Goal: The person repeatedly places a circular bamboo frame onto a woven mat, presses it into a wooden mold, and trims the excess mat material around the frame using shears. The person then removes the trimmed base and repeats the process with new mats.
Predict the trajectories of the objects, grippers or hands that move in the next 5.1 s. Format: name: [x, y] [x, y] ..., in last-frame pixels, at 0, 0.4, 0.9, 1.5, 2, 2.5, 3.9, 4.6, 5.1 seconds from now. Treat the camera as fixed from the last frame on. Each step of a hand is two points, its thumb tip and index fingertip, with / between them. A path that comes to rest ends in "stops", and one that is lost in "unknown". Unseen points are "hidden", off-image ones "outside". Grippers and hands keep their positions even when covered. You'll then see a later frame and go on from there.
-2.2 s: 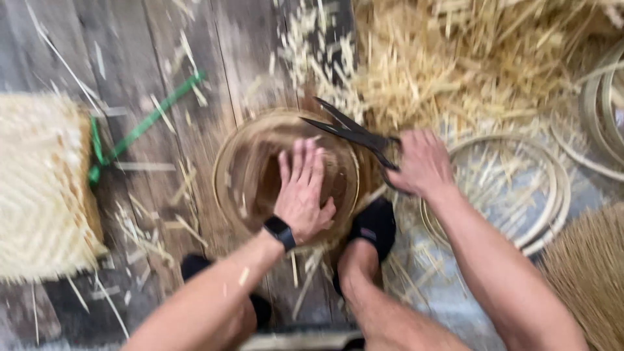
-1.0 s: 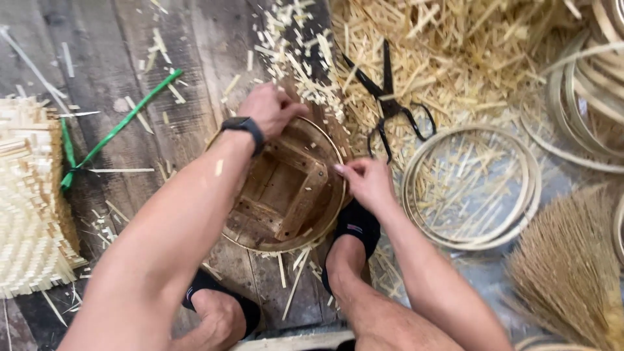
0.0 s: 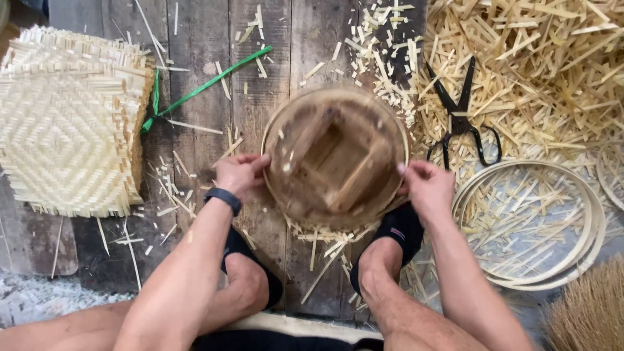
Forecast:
round wooden mold: [334, 158] [334, 127] [326, 144] [426, 211] [449, 205] [320, 147] hidden [303, 130] hidden
round woven bamboo tray: [334, 159] [333, 128] [322, 138] [300, 131] outside hidden hidden hidden hidden
woven bamboo mat: [60, 141] [60, 141] [60, 141] [60, 141] [60, 141] [60, 141] [309, 136] [327, 118] [305, 125]
left hand: [267, 158]/[263, 157] [277, 165]/[272, 166] [273, 160]/[263, 164] [237, 140]/[245, 138] [308, 41]/[320, 45] [242, 117]/[233, 108] [283, 173]/[266, 154] [291, 177]/[292, 173] [255, 130]/[241, 124]
right hand: [399, 168]/[403, 164] [393, 164]/[398, 165] [375, 145]/[385, 128] [494, 220]/[461, 194] [517, 224]/[493, 187] [394, 166]/[381, 155] [388, 160]/[396, 150] [326, 176]/[323, 138] [328, 175]/[330, 135]

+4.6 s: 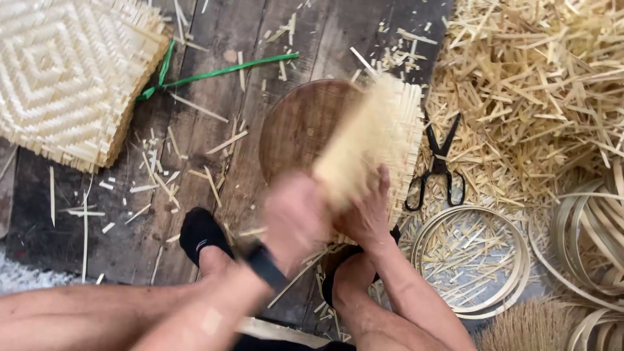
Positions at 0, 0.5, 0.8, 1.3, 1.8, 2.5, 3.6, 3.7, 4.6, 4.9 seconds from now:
woven bamboo mat: [369, 146] [332, 148] [330, 145] [324, 141] [326, 155] stops
circular bamboo frame: [471, 261] [471, 261] [471, 261] [482, 270] [572, 320] [409, 167] [318, 189] [322, 175] [326, 160] [326, 166]
left hand: [308, 191]/[310, 187] [267, 140]/[253, 131] [265, 139]/[252, 128] [264, 134]/[241, 119] [266, 139]/[231, 105] [264, 88]/[295, 103] [221, 81]/[225, 110] [224, 88]/[236, 111] [262, 138]/[256, 134] [260, 147]/[255, 142]
right hand: [327, 197]/[335, 162] [330, 196]/[343, 161] [430, 239]/[452, 238] [434, 285]/[438, 283] [539, 337]/[547, 332] [620, 171]/[568, 187] [466, 165]/[449, 201] [459, 159]/[437, 182] [400, 167]/[404, 158] [400, 171]/[404, 165]

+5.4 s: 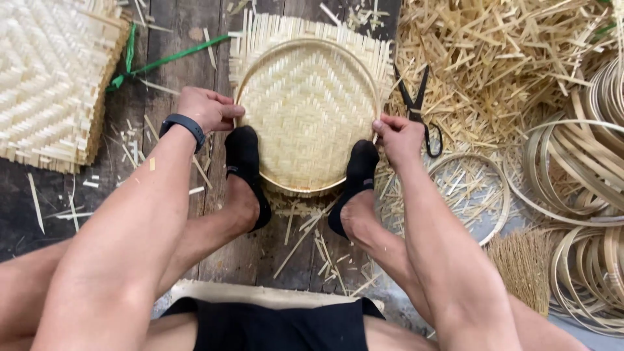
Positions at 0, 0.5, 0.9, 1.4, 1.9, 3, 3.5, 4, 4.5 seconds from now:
black metal shears: [415, 113] [415, 113] [415, 113] [415, 113] [415, 113] [415, 113] [413, 108] [425, 138] [423, 175]
woven bamboo mat: [308, 107] [319, 90] [311, 120] [306, 118] [305, 126] [311, 137] [316, 140] [318, 143] [314, 135]
circular bamboo frame: [307, 115] [314, 97] [310, 121] [306, 121] [305, 130] [311, 138] [317, 139] [318, 142] [314, 135]
left hand: [241, 105]/[233, 101] [324, 30]/[325, 33] [322, 38]/[314, 49] [312, 38]/[306, 52] [251, 50]/[248, 78] [295, 134]/[281, 89] [322, 87]/[310, 49] [328, 96]/[325, 80] [360, 149]/[332, 106]
right hand: [374, 121]/[378, 115] [272, 173]/[277, 139] [342, 50]/[337, 54] [367, 82]/[360, 111] [375, 85]/[363, 109] [330, 130]/[362, 104] [392, 123]/[406, 122] [413, 166]/[421, 164] [413, 191]/[435, 204]

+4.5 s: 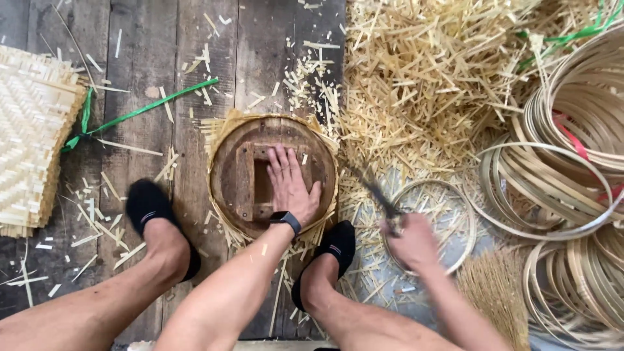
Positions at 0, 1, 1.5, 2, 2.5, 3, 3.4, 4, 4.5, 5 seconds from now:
black metal shears: [385, 205] [358, 167] [353, 157] [349, 158] [345, 156] [349, 161] [356, 169] [348, 167] [344, 169] [338, 158]
round wooden mold: [273, 178] [285, 178] [286, 178] [282, 181] [281, 182] [280, 184] [273, 182] stops
woven bamboo mat: [273, 179] [285, 176] [286, 175] [282, 180] [281, 181] [279, 184] [273, 182] stops
circular bamboo frame: [273, 179] [285, 178] [286, 178] [281, 181] [281, 182] [280, 184] [273, 182] stops
left hand: [323, 184]/[289, 147] [314, 206]/[307, 158] [301, 217]/[315, 170] [328, 190]/[287, 162] [316, 211]/[293, 166] [302, 225]/[298, 173] [314, 195]/[276, 152] [309, 215]/[295, 159] [281, 231]/[301, 176] [320, 197]/[283, 166]
right hand: [379, 220]/[405, 228] [366, 181]/[382, 182] [363, 174]/[382, 171] [359, 177]/[376, 173] [360, 177]/[374, 173] [359, 175]/[379, 169] [369, 179]/[382, 184] [352, 177]/[372, 182] [362, 187]/[376, 185] [356, 181]/[370, 176]

